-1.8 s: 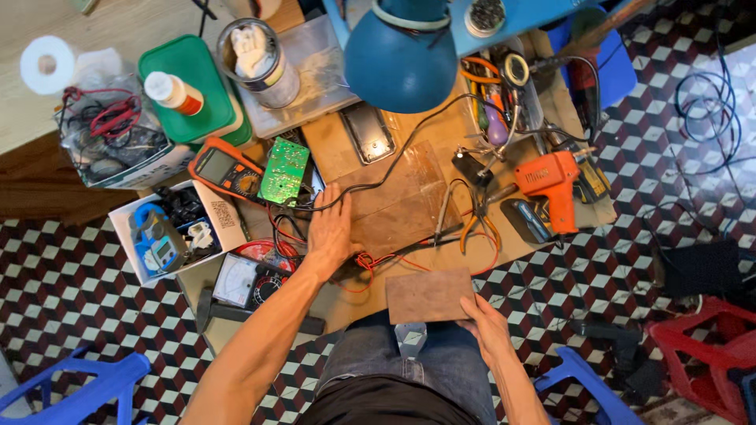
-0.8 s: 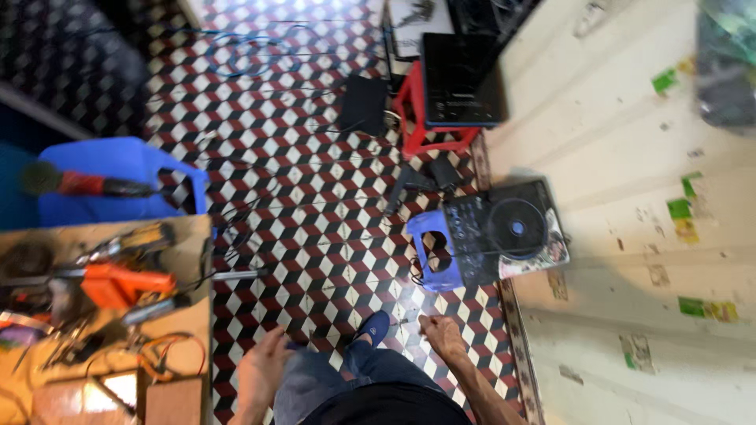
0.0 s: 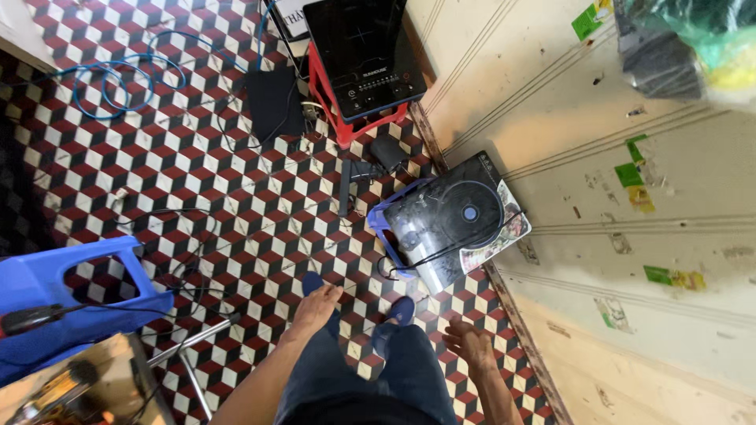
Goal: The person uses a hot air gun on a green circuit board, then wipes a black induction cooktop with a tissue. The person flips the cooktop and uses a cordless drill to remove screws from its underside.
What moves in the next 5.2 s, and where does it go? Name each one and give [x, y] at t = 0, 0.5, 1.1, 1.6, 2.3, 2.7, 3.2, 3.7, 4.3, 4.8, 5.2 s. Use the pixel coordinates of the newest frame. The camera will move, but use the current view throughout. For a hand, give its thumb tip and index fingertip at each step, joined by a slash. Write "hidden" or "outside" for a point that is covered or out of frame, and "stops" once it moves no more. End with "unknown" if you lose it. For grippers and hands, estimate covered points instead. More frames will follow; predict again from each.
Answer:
black induction cooktop: [457, 222] [456, 224] [455, 238] [411, 270] outside outside outside outside outside outside outside
left hand: [341, 287]/[336, 286] [408, 208]/[413, 220] [400, 234]/[414, 249] [338, 344]/[359, 346] outside outside outside outside outside outside outside
right hand: [455, 317]/[449, 321] [476, 216]/[469, 221] [503, 233]/[507, 240] [457, 232]/[460, 238] outside outside outside outside unknown

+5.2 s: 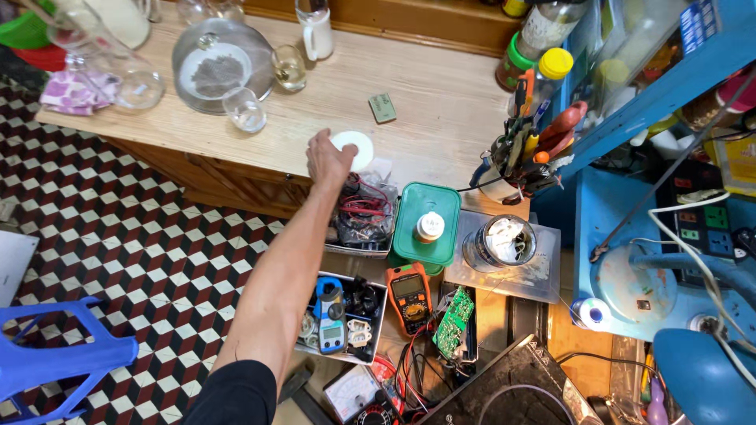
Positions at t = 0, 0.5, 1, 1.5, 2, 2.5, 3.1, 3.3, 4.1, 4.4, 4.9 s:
black induction cooktop: [520, 399] [520, 399] [520, 399] [520, 399] [520, 399] [520, 399] [520, 399] [520, 399] outside stops
crumpled white tissue: [504, 237] [504, 237] [504, 237] [507, 256] [523, 419] outside outside outside outside outside outside
left hand: [361, 138]/[326, 113] [349, 145]/[325, 123] [502, 253]/[497, 239] [499, 244]/[495, 236] [483, 415]/[482, 404] outside outside outside outside outside outside

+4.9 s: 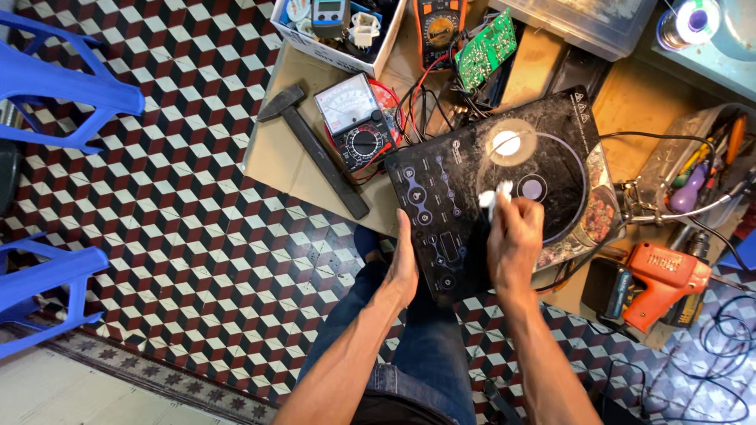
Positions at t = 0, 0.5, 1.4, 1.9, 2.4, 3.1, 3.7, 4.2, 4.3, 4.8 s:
black induction cooktop: [502, 195] [513, 185] [489, 196] [502, 192] [497, 191] [486, 199] [485, 198] [485, 197] [487, 196] [491, 197]
crumpled white tissue: [494, 197] [419, 193] [538, 93] [444, 149] [454, 168] [600, 211] [439, 273] [529, 245] [538, 195] [582, 167]
left hand: [401, 214]/[437, 214] [407, 207]/[437, 214] [427, 209]/[421, 211] [443, 214]/[420, 208] [447, 215]/[428, 203] [438, 220]/[430, 210] [432, 225]/[424, 212] [438, 221]/[422, 204] [440, 221]/[420, 202] [446, 215]/[425, 198]
right hand: [486, 219]/[486, 205] [428, 217]/[421, 198] [540, 101]/[544, 95] [462, 166]/[459, 154] [481, 177]/[479, 169] [595, 222]/[604, 209] [459, 292]/[459, 275] [529, 260]/[536, 239] [537, 222]/[541, 196] [577, 194]/[583, 168]

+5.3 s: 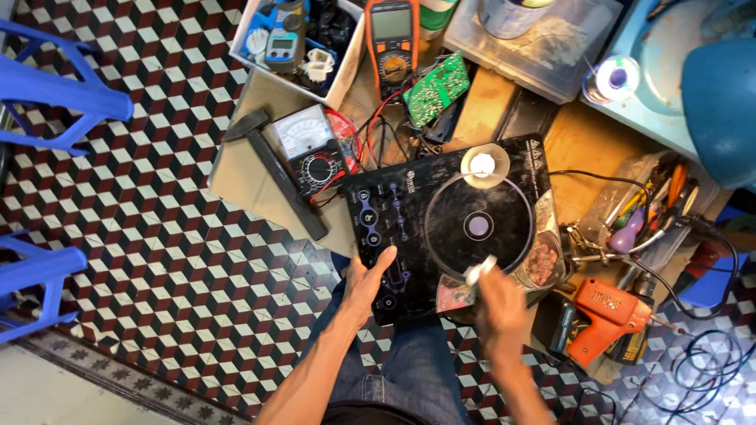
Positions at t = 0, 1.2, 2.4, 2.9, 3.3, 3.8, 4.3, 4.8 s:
black induction cooktop: [455, 230] [459, 223] [450, 230] [443, 229] [434, 231] [422, 233] [414, 232] [423, 233]
crumpled white tissue: [480, 270] [397, 213] [372, 323] [417, 293] [380, 286] [441, 288] [520, 188] [400, 174]
left hand: [393, 251]/[378, 235] [395, 246]/[366, 226] [348, 234]/[380, 230] [345, 229]/[380, 229] [340, 230]/[375, 231] [331, 231]/[356, 232] [348, 237]/[337, 239] [353, 240]/[348, 240]
right hand: [490, 284]/[482, 255] [410, 233]/[401, 221] [378, 341]/[374, 321] [422, 312]/[418, 297] [409, 300]/[408, 291] [444, 305]/[453, 288] [510, 197]/[524, 186] [400, 194]/[404, 178]

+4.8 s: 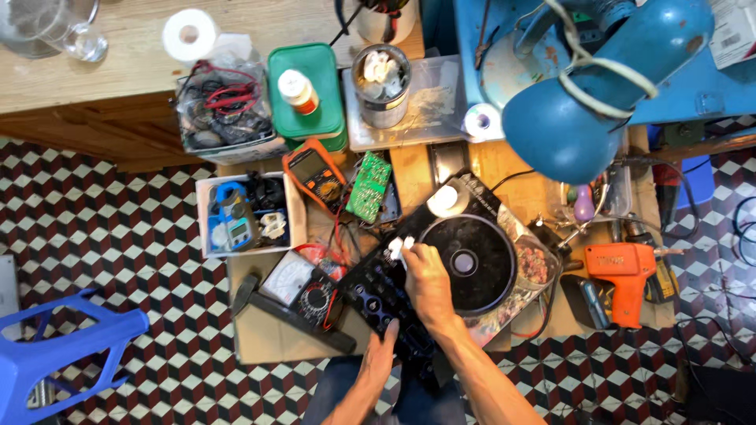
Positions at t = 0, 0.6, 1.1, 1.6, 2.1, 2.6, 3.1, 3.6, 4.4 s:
crumpled white tissue: [400, 248] [427, 342] [429, 322] [431, 324] [428, 345] [432, 331] [427, 327] [421, 365] [422, 349]
left hand: [395, 322]/[390, 322] [404, 330]/[419, 321] [403, 310]/[408, 306] [411, 322]/[420, 301] [409, 369]/[421, 336] [392, 314]/[390, 308] [412, 324]/[420, 327] [410, 372]/[409, 349] [413, 321]/[424, 246]
right hand: [410, 263]/[405, 249] [438, 346]/[423, 328] [446, 341]/[441, 328] [448, 338]/[446, 334] [447, 340]/[442, 332] [468, 345]/[469, 341] [406, 374]/[415, 359] [426, 390]/[426, 368] [418, 369]/[423, 355]

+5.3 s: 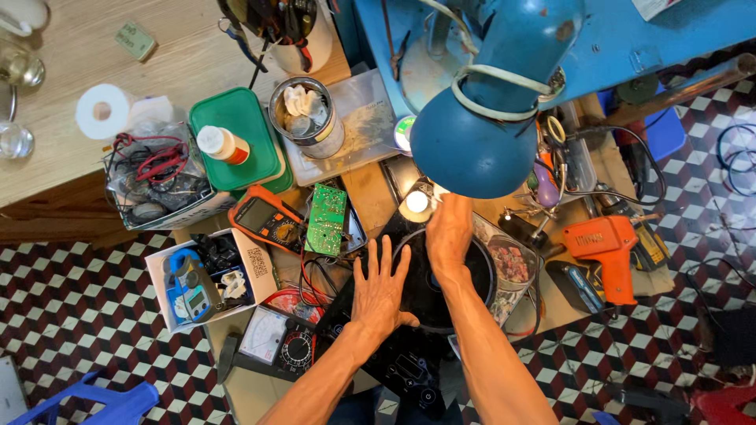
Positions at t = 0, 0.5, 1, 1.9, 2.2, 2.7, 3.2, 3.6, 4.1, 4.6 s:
black induction cooktop: [431, 295] [431, 295] [431, 295] [431, 295] [431, 295] [431, 295] [431, 295] [437, 281] [447, 301] [583, 385]
crumpled white tissue: [441, 192] [516, 270] outside outside outside [381, 363] [277, 277] stops
left hand: [414, 326]/[404, 246] [412, 334]/[404, 251] [395, 343]/[390, 263] outside outside [334, 368]/[348, 372] [288, 259]/[286, 250] [347, 281]/[331, 261] [394, 315]/[375, 289] outside
right hand: [441, 206]/[443, 198] [506, 285]/[506, 277] outside outside outside [506, 366]/[492, 348] [487, 325]/[483, 322] [500, 329]/[501, 328] [506, 319]/[487, 324] [523, 407]/[492, 385]

